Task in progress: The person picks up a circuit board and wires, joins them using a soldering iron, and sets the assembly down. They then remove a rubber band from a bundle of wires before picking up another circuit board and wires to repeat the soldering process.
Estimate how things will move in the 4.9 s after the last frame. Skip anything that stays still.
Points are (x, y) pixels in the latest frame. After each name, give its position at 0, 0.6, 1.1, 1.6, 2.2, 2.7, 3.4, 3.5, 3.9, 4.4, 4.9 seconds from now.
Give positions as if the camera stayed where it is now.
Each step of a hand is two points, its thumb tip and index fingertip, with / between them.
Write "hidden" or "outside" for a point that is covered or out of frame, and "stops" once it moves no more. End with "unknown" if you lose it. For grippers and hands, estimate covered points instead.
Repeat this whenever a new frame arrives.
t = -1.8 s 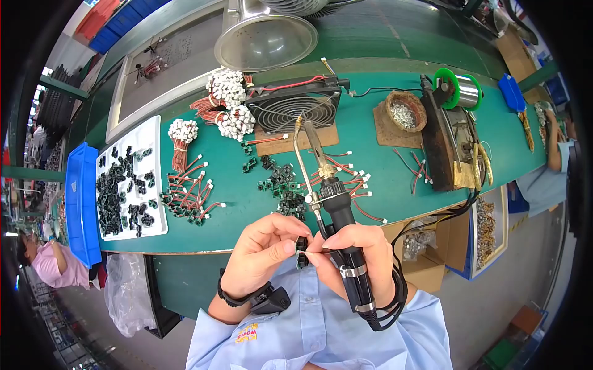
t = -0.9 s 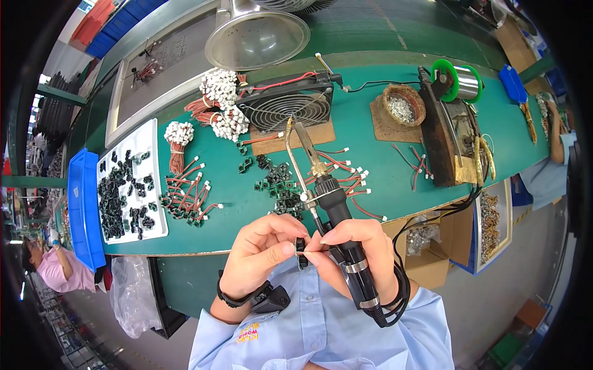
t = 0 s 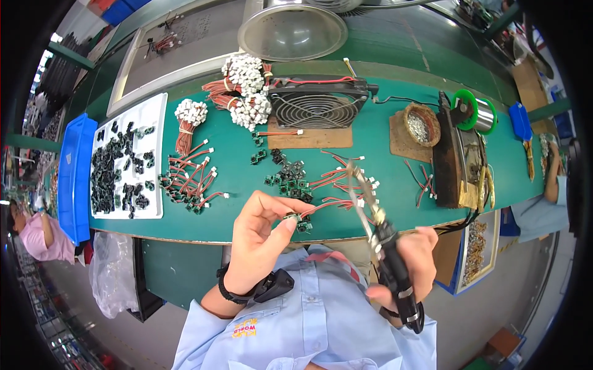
black soldering iron with solder feed tube: (387, 242) (351, 272) (353, 272) (351, 275) (352, 274) (354, 274) (401, 201) (385, 206) (401, 211) (360, 219) (362, 221)
small green circuit board with black sockets: (297, 221) (290, 219) (292, 220) (290, 219) (291, 220) (291, 219) (246, 222) (245, 220) (290, 233) hidden hidden
red and black wire with white connector: (326, 204) (324, 202) (326, 202) (324, 200) (325, 199) (325, 198) (272, 202) (270, 198) (313, 227) hidden hidden
red and black wire with white connector: hidden hidden hidden hidden hidden hidden hidden hidden (371, 231) (332, 249) (331, 246)
left hand: (296, 222)/(287, 215) (292, 219)/(281, 214) (293, 220)/(284, 216) (293, 219)/(285, 214) (294, 222)/(284, 215) (293, 221)/(284, 214) (239, 216)/(237, 214) (236, 215)/(234, 213) (286, 234)/(286, 224) (312, 256)/(323, 242) (313, 261)/(323, 252)
right hand: (360, 278)/(392, 246) (346, 296)/(357, 274) (347, 296)/(357, 276) (345, 299)/(355, 280) (346, 301)/(358, 279) (352, 302)/(366, 276) (387, 212)/(395, 205) (376, 218)/(378, 211) (367, 233)/(380, 226) (341, 261)/(346, 240) (347, 264)/(344, 243)

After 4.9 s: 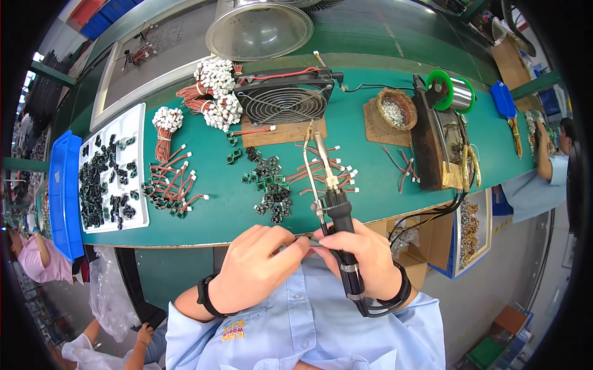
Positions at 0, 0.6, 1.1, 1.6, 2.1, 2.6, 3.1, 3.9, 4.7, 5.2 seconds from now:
black soldering iron with solder feed tube: (338, 209) (349, 189) (336, 200) (332, 203) (330, 204) (325, 205) (323, 202) (327, 201) (314, 211) (346, 192)
small green circuit board with black sockets: hidden (283, 230) (287, 232) (287, 236) (288, 238) (288, 239) (287, 240) (288, 240) (289, 246) (288, 236)
red and black wire with white connector: hidden (306, 202) (309, 226) (314, 227) (314, 229) (312, 231) (309, 232) (310, 232) (338, 220) (307, 211)
red and black wire with white connector: (309, 238) (314, 232) (304, 247) (303, 252) (305, 253) (306, 253) (305, 254) (307, 252) (300, 258) (315, 236)
left hand: (294, 254)/(302, 244) (281, 236)/(280, 215) (275, 228)/(292, 216) (273, 229)/(294, 221) (274, 231)/(292, 220) (275, 235)/(289, 221) (277, 238)/(286, 222) (276, 237)/(287, 226) (276, 242)/(285, 227) (284, 235)/(281, 223)
right hand: (329, 255)/(321, 233) (323, 237)/(348, 215) (308, 250)/(331, 232) (300, 256)/(320, 242) (302, 256)/(320, 242) (302, 254)/(324, 240) (301, 255)/(324, 238) (301, 255)/(330, 236) (311, 264)/(314, 245) (321, 244)/(328, 223)

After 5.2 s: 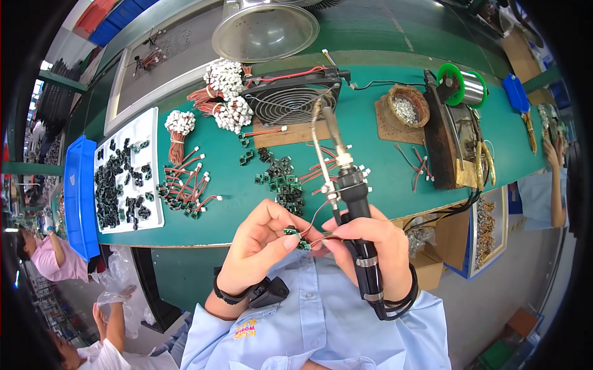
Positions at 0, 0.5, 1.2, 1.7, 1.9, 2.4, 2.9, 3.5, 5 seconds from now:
black soldering iron with solder feed tube: (355, 194) (355, 261) (348, 262) (348, 264) (348, 265) (350, 267) (352, 269) (424, 181) (348, 208)
small green circuit board with black sockets: (297, 238) (275, 211) (276, 210) (275, 210) (274, 210) (276, 212) (278, 213) (271, 215) (187, 214)
red and black wire with white connector: (316, 213) (308, 194) (306, 194) (307, 192) (306, 192) (310, 192) (310, 192) (289, 189) hidden
red and black wire with white connector: (323, 239) (279, 189) (278, 189) (278, 187) (277, 187) (279, 186) (280, 186) (320, 206) hidden
left hand: (293, 237)/(290, 225) (272, 209)/(264, 205) (274, 209)/(266, 205) (276, 210)/(264, 206) (275, 210)/(264, 207) (277, 211)/(264, 209) (282, 214)/(266, 209) (266, 213)/(262, 207) (313, 231)/(316, 222)
right hand: (330, 247)/(336, 226) (352, 289)/(364, 264) (347, 289)/(352, 268) (347, 290)/(349, 271) (348, 291)/(348, 274) unknown

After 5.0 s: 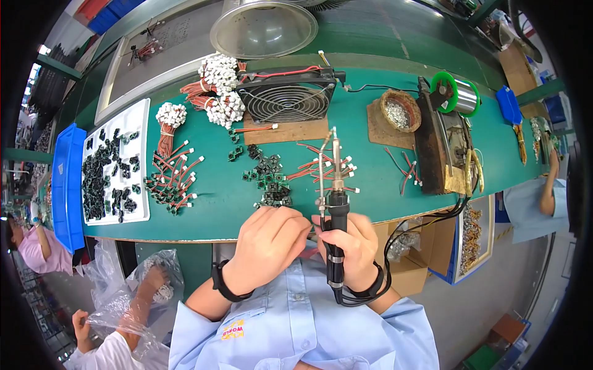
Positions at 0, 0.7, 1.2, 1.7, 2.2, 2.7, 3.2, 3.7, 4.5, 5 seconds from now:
black soldering iron with solder feed tube: (337, 207) (352, 217) (376, 196) (362, 189) (349, 196) (340, 199) (333, 199) (334, 199) (343, 196) (344, 197)
red and black wire with white connector: (312, 233) (323, 239) (349, 224) (340, 227) (330, 242) (321, 248) (313, 248) (315, 248) (325, 244) (323, 242)
small green circuit board with black sockets: hidden hidden hidden (254, 190) (297, 238) (295, 245) (296, 247) (300, 246) (308, 241) (283, 233)
left hand: (301, 229)/(305, 220) (310, 247)/(309, 242) (263, 206)/(252, 201) (256, 199)/(251, 186) (291, 234)/(301, 222) (286, 243)/(301, 227) (286, 242)/(300, 227) (289, 241)/(301, 228) (294, 240)/(302, 226) (285, 230)/(292, 219)
right hand: (322, 238)/(327, 228) (326, 248)/(335, 249) (347, 226)/(370, 223) (335, 231)/(361, 215) (324, 239)/(353, 227) (313, 245)/(342, 240) (308, 248)/(336, 238) (310, 248)/(338, 236) (317, 246)/(341, 232) (318, 245)/(340, 228)

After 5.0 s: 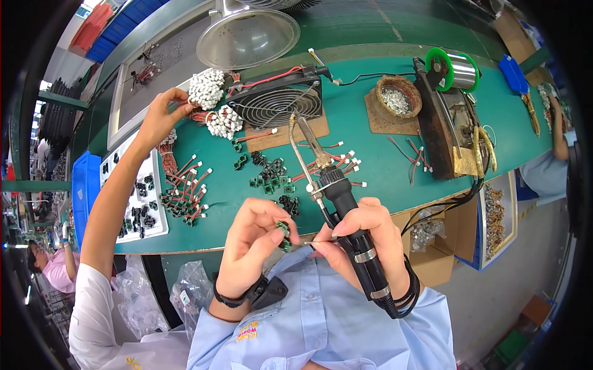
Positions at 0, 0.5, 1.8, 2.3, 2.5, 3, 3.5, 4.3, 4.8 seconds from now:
black soldering iron with solder feed tube: (340, 194) (338, 205) (358, 182) (335, 198) stops
red and black wire with white connector: (322, 241) (319, 240) (330, 236) (316, 252) stops
small green circuit board with black sockets: (284, 236) hidden (300, 238) (296, 251) (297, 253) (301, 253) stops
left hand: (285, 232)/(291, 221) (307, 244)/(308, 233) (295, 237)/(308, 217) (281, 248)/(297, 233) (282, 249)/(299, 234) (287, 248)/(302, 234) (291, 248)/(300, 235) (291, 248)/(302, 233) (292, 248)/(305, 232)
right hand: (320, 244)/(336, 227) (337, 247)/(332, 232) (330, 243)/(362, 215) (312, 251)/(333, 236) (308, 255)/(331, 243) (308, 257)/(330, 242) (310, 256)/(333, 238) (311, 254)/(333, 239) (317, 251)/(338, 245)

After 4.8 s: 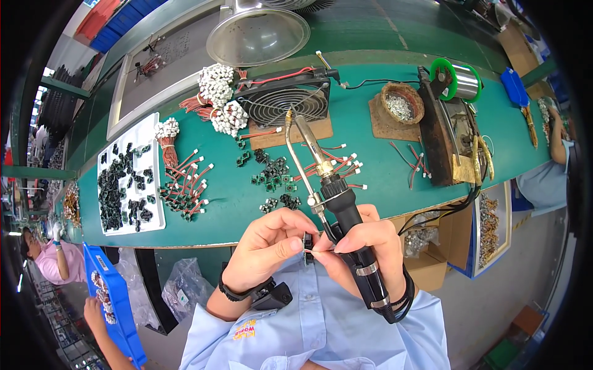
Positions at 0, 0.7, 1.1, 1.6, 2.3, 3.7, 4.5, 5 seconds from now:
black soldering iron with solder feed tube: (340, 201) (373, 185) (357, 258) (350, 262) (351, 262) (357, 263) (359, 180) (366, 205)
red and black wire with white connector: (321, 252) (329, 225) (306, 189) (304, 191) hidden (303, 187) (265, 192) (301, 208)
small green circuit board with black sockets: (308, 248) (299, 237) (282, 211) (282, 211) hidden (282, 212) (247, 217) hidden
red and black wire with white connector: hidden (340, 186) (340, 186) (340, 186) (340, 186) (340, 186) (337, 190) (327, 231)
left hand: (295, 245)/(308, 230) (295, 234)/(289, 226) (280, 211)/(269, 207) (280, 212)/(271, 209) unknown
right hand: (319, 249)/(343, 243) (337, 240)/(367, 216) (347, 288)/(359, 265) (345, 290)/(351, 268) (346, 290)/(354, 269) (353, 291)/(366, 264) (353, 200)/(351, 184) (352, 234)/(355, 228)

